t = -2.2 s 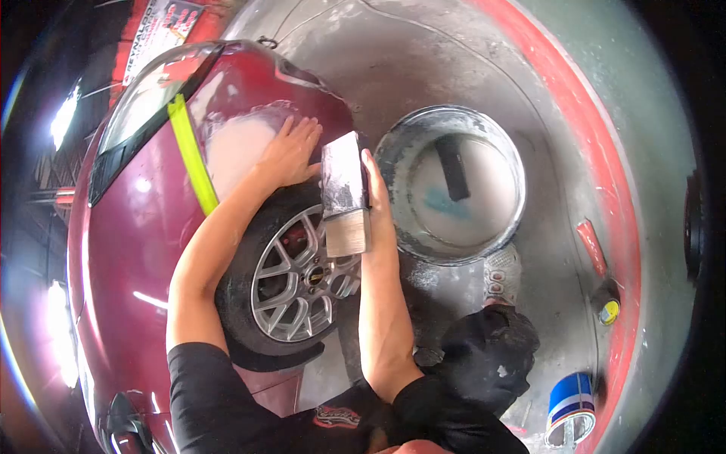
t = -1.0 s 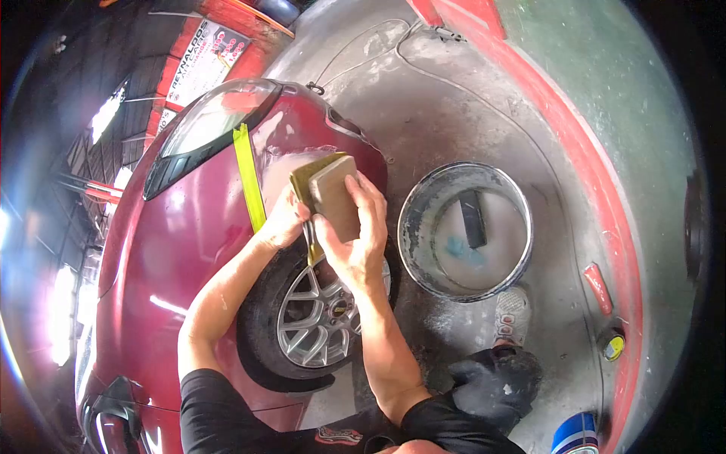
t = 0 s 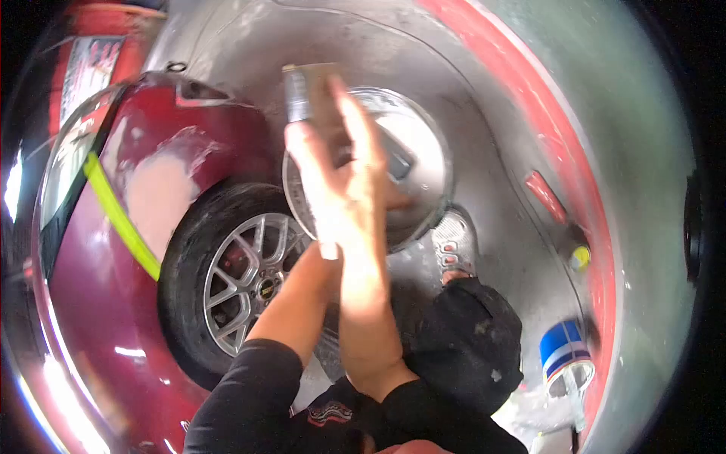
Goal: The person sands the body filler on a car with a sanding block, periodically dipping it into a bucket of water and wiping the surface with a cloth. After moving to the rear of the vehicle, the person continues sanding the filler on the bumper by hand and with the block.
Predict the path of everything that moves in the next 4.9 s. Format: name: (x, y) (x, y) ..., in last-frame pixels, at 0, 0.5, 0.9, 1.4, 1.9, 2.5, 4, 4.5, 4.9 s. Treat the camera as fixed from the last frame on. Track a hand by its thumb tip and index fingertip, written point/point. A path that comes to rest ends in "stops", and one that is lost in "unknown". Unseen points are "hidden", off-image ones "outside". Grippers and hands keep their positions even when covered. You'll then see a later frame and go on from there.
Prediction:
wooden sanding block wrapped in sandpaper: (314, 131) (288, 181) (203, 202) (169, 224) (154, 195) (153, 190) (148, 201) (150, 207) (153, 186)
light blue cloth: hidden hidden (117, 232) (74, 217) (80, 221) (82, 221) stops
left hand: (384, 186)/(364, 181) (373, 205)/(358, 200) (125, 222)/(119, 207) (82, 221)/(71, 205) (91, 213)/(81, 202) (90, 211)/(82, 203) (93, 212)/(83, 210) (94, 213)/(83, 211) (93, 220)/(83, 211)
right hand: (293, 132)/(340, 82) (271, 142)/(299, 104) (188, 210)/(196, 168) (158, 228)/(153, 191) (147, 215)/(145, 179) (143, 206)/(142, 170) (146, 223)/(135, 188) (144, 218)/(136, 183) (143, 202)/(140, 166)

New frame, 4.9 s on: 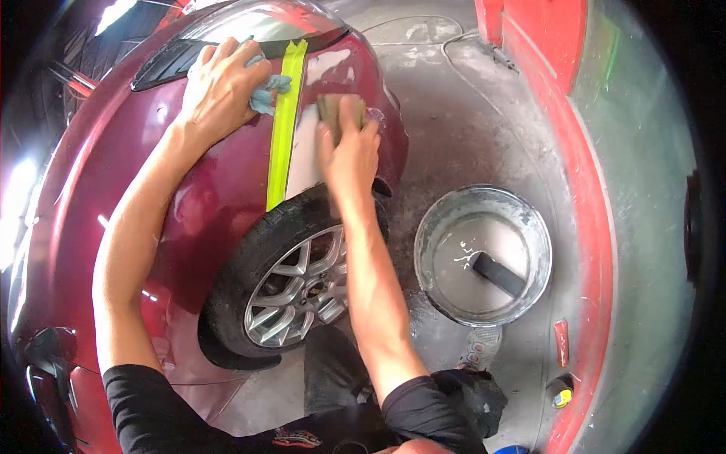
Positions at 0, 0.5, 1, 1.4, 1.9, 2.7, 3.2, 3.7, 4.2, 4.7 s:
wooden sanding block wrapped in sandpaper: (341, 132) (335, 142) (326, 143) (344, 123) (336, 153) (335, 167) (317, 178) (353, 148) (357, 167) (322, 169)
left hand: (256, 95)/(259, 76) (265, 90)/(259, 74) (263, 91)/(273, 72) (266, 88)/(273, 71) (266, 87)/(274, 70) (269, 88)/(276, 73) (266, 88)/(275, 72) (262, 91)/(274, 73) (267, 87)/(273, 71) (257, 93)/(283, 72)
right hand: (319, 134)/(343, 104) (317, 142)/(340, 111) (309, 145)/(332, 109) (321, 123)/(346, 95) (312, 155)/(344, 125) (324, 161)/(351, 133) (300, 180)/(328, 142) (331, 144)/(357, 118) (339, 157)/(365, 134) (309, 169)/(335, 132)

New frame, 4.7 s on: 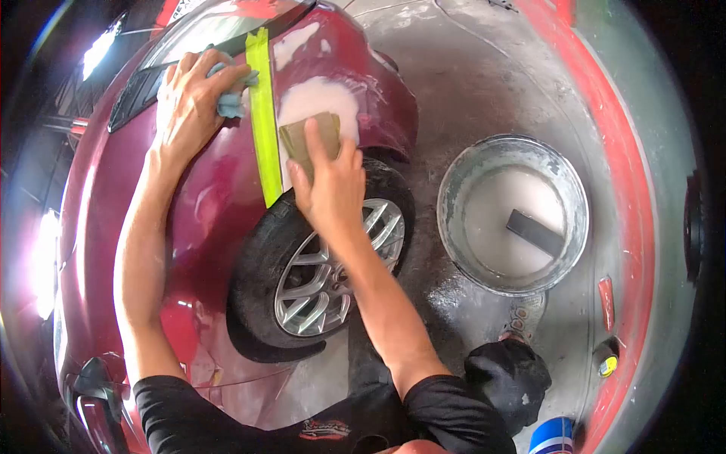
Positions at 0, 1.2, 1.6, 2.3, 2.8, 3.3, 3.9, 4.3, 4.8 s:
wooden sanding block wrapped in sandpaper: (314, 152) (328, 112) (337, 103) (335, 131) (367, 120) (355, 133) (322, 123) (325, 111) (333, 131)
right hand: (301, 155)/(318, 111) (304, 118)/(323, 79) (312, 107)/(334, 70) (317, 132)/(341, 97) (344, 109)/(369, 86) (331, 133)/(355, 100) (302, 130)/(321, 91) (304, 118)/(321, 79) (309, 139)/(331, 102)

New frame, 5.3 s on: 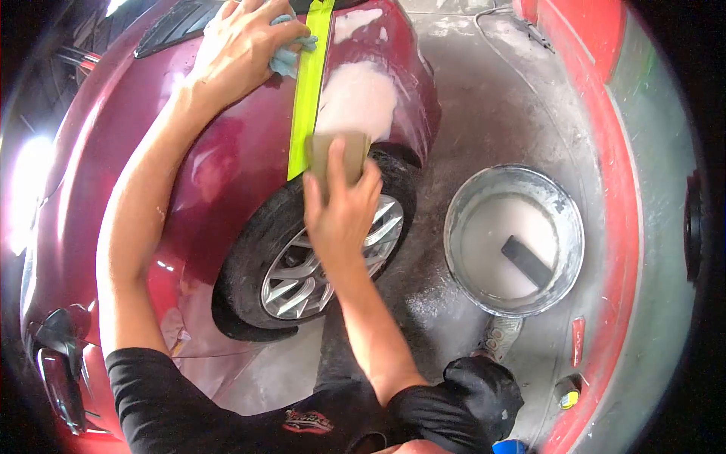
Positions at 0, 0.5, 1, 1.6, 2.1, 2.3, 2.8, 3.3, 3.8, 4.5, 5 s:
wooden sanding block wrapped in sandpaper: (337, 173) (355, 140) (397, 118) (418, 157) (522, 212) (552, 234) (549, 206) (521, 189) (521, 191) (500, 185) (499, 193)
light blue cloth: (287, 53) (292, 55) (300, 53) (312, 50) (436, 143) (491, 206) (502, 221) (512, 236) (521, 250) stops
left hand: (268, 65)/(305, 29) (277, 56)/(305, 30) (278, 57)/(304, 32) (303, 59)/(317, 39) (429, 149)/(439, 141) (475, 217)/(491, 197) (530, 188)/(549, 176) (454, 179)/(455, 165) (399, 158)/(422, 114) (327, 171)/(356, 105) (389, 114)/(386, 51)
right hand: (316, 168)/(344, 127) (338, 137)/(369, 103) (380, 105)/(410, 83) (430, 121)/(441, 117) (560, 185)/(557, 176) (587, 213)/(582, 203) (580, 181)/(575, 175) (552, 159)/(550, 156) (550, 161)/(545, 158) (529, 153)/(524, 151) (529, 159)/(528, 157)

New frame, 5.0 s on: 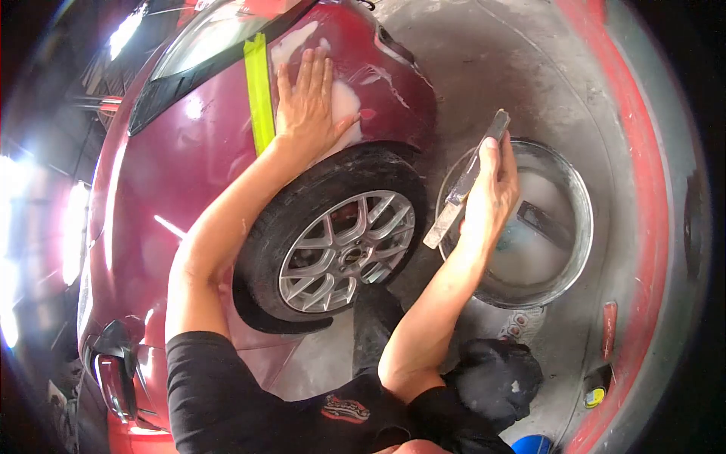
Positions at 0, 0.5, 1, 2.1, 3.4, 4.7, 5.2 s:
wooden sanding block wrapped in sandpaper: (468, 177) (463, 177) (474, 169) (473, 177) (505, 186) (311, 147) (320, 104)
light blue cloth: (507, 236) (507, 236) (507, 236) (507, 236) hidden (212, 93) (210, 85)
left hand: (350, 119)/(327, 62) (339, 203)/(319, 144) (365, 149)/(378, 96) (356, 136)/(366, 82) (511, 165)/(531, 140) (222, 75)/(203, 66) (219, 72)/(214, 58)
right hand: (491, 134)/(505, 129) (488, 133)/(500, 129) (499, 129)/(510, 126) (496, 138)/(509, 133) (523, 154)/(547, 138) (300, 150)/(306, 109) (303, 114)/(312, 76)

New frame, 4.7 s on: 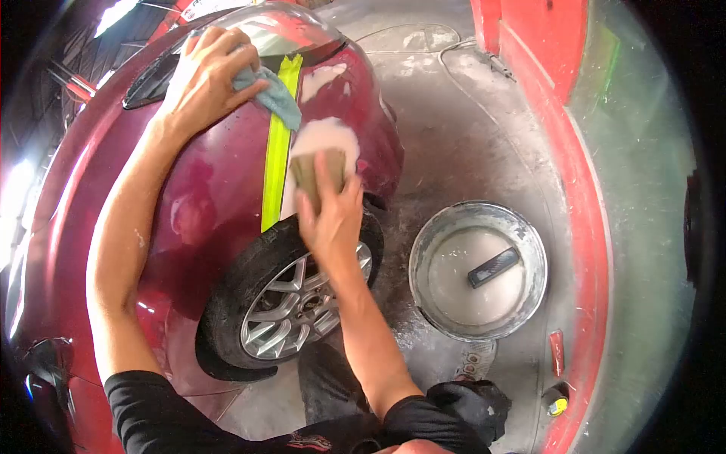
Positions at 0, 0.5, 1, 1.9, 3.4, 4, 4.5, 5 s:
wooden sanding block wrapped in sandpaper: (320, 185) (338, 145) (324, 160) (326, 160) (339, 143) (323, 163) (317, 171) (342, 141)
left hand: (258, 81)/(245, 62) (255, 76)/(260, 59) (255, 85)/(248, 72) (256, 82)/(249, 74) (262, 80)/(268, 66) (263, 80)/(265, 68) (262, 92)/(258, 75) (256, 88)/(257, 75)
right hand: (305, 186)/(326, 147) (317, 150)/(339, 115) (308, 160)/(332, 124) (314, 157)/(339, 123) (314, 146)/(336, 113) (305, 166)/(326, 127) (301, 167)/(321, 131) (317, 135)/(344, 108)

